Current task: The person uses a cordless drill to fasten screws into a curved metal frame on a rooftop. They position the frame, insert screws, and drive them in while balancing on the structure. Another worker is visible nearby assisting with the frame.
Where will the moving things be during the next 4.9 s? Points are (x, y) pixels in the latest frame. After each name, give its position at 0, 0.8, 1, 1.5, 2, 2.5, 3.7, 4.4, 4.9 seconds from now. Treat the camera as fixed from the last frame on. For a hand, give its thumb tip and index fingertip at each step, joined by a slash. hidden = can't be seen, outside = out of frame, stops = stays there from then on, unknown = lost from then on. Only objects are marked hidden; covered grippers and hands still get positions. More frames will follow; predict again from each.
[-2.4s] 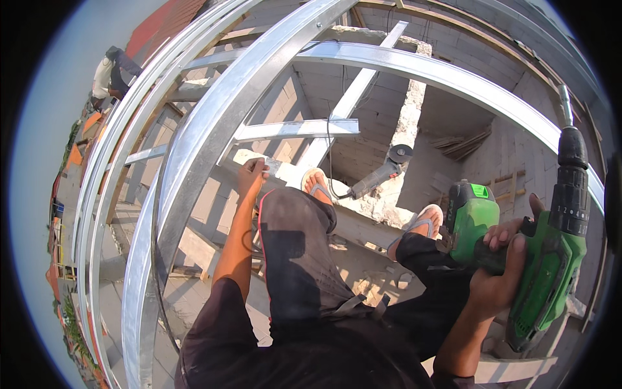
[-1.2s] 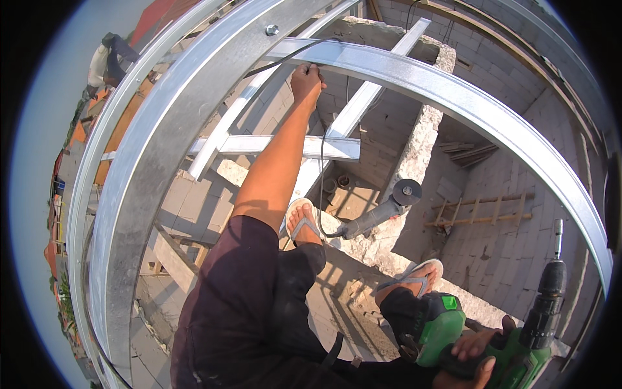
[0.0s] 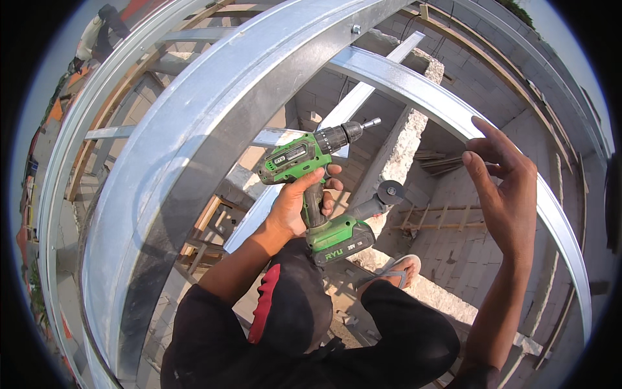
green cordless drill: (313, 185) (302, 133) (301, 131) (304, 132) (305, 131) (306, 130) (307, 130) (310, 130) (287, 152)
left hand: (319, 168)/(338, 169) (297, 114)/(306, 110) (297, 114)/(305, 111) (300, 113)/(307, 110) (305, 114)/(309, 112) (306, 114)/(311, 113) (307, 114)/(311, 115) (307, 112)/(312, 115) (279, 133)/(291, 126)
right hand: (470, 159)/(476, 131) (447, 120)/(472, 107) (447, 120)/(471, 108) stops

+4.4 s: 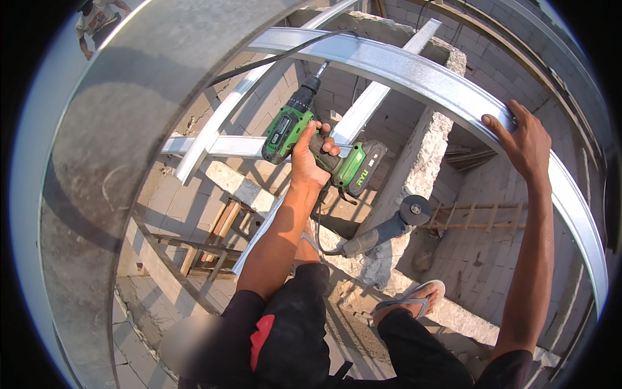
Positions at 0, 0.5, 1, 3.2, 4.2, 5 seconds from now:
green cordless drill: (315, 144) (290, 171) (263, 221) (315, 251) (332, 259) (355, 277)
left hand: (309, 123)/(316, 126) (278, 150)/(293, 139) (271, 217)/(276, 199) (346, 257)/(357, 254) (359, 228)/(367, 227) (387, 260)/(390, 256)
right hand: (483, 120)/(510, 108) (483, 120)/(507, 108) (514, 165)/(540, 128) unknown

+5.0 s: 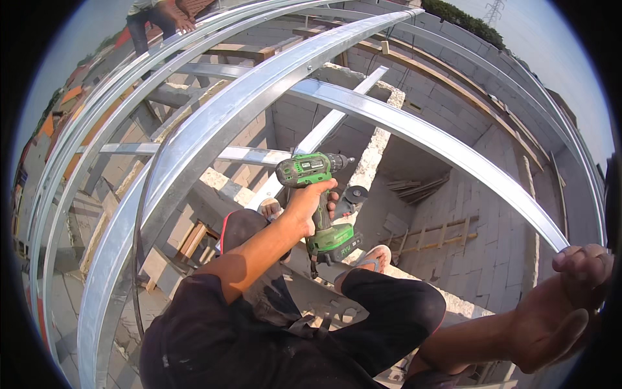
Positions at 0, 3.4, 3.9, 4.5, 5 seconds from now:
green cordless drill: (317, 199) (293, 187) (307, 185) (412, 210) (439, 215)
left hand: (334, 183)/(336, 186) (300, 163)/(303, 166) (311, 159)/(323, 158) (259, 127)/(269, 124) (183, 48)/(198, 38)

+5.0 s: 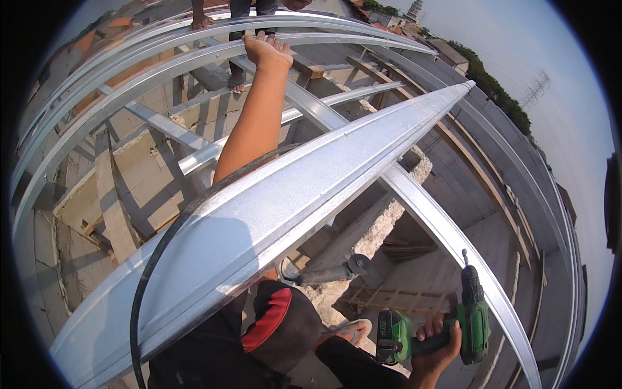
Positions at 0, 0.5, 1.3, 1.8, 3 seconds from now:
green cordless drill: (442, 331) (431, 326) (427, 326) (425, 333) (443, 329)
handful of small screws: hidden hidden (269, 63) hidden (199, 358)
left hand: (244, 37)/(264, 32) (244, 31)/(260, 19) (241, 55)/(262, 43) (270, 108)/(277, 117) (210, 362)/(208, 363)
right hand: (458, 321)/(452, 298) (443, 317)/(437, 296) (440, 313)/(431, 295) (450, 314)/(436, 293) (477, 319)/(467, 302)

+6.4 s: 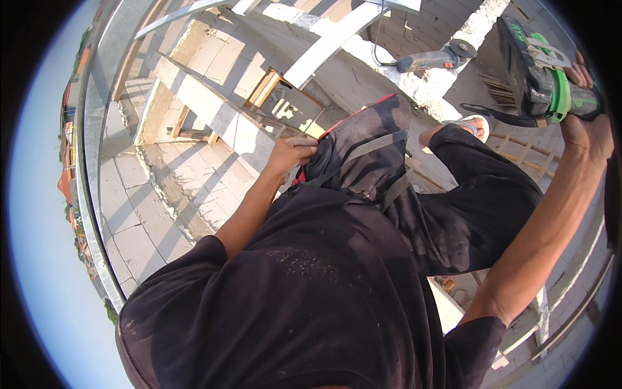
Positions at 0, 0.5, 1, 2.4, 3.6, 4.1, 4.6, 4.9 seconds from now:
green cordless drill: hidden hidden (556, 79) (600, 130) (520, 128) (493, 110) (443, 9) (488, 2)
handful of small screws: hidden (308, 146) (310, 146) (458, 24) outside hidden hidden hidden
single metal screw: hidden hidden hidden (467, 8) outside outside hidden hidden
left hand: (313, 149)/(316, 144) (306, 143)/(310, 139) (308, 138)/(311, 134) (462, 3)/(471, 10) outside outside outside/(408, 11) (407, 92)/(414, 95)

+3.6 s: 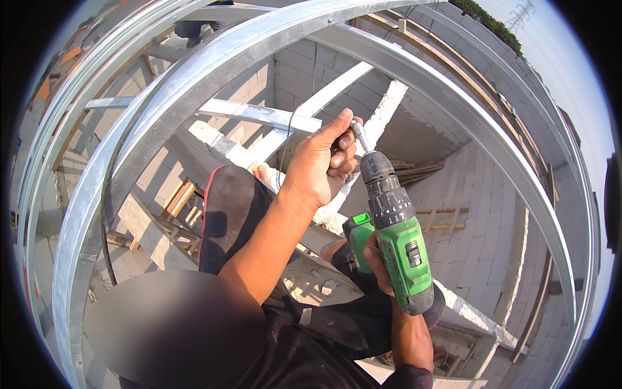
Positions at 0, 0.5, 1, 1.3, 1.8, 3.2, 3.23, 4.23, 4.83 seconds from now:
green cordless drill: (391, 243) (369, 235) (332, 158) (371, 140) (442, 207) (307, 139) (308, 136) (316, 119) (303, 112)
single metal screw: (352, 123) (345, 116) (344, 58) hidden hidden (331, 73) (330, 70) (334, 60) (320, 51)
left hand: (343, 109)/(357, 121) (340, 105)/(352, 120) (269, 154)/(305, 160) (308, 214)/(314, 215) (327, 209)/(332, 206) (297, 129)/(312, 121) (297, 125)/(313, 118) (316, 110)/(323, 107) (304, 101)/(308, 98)
right hand: (361, 249)/(371, 237) (340, 241)/(346, 228) (331, 158)/(341, 136) (367, 146)/(380, 125) (427, 189)/(434, 189) (392, 108)/(383, 63) (406, 92)/(398, 49) (424, 94)/(415, 52) (420, 93)/(416, 53)

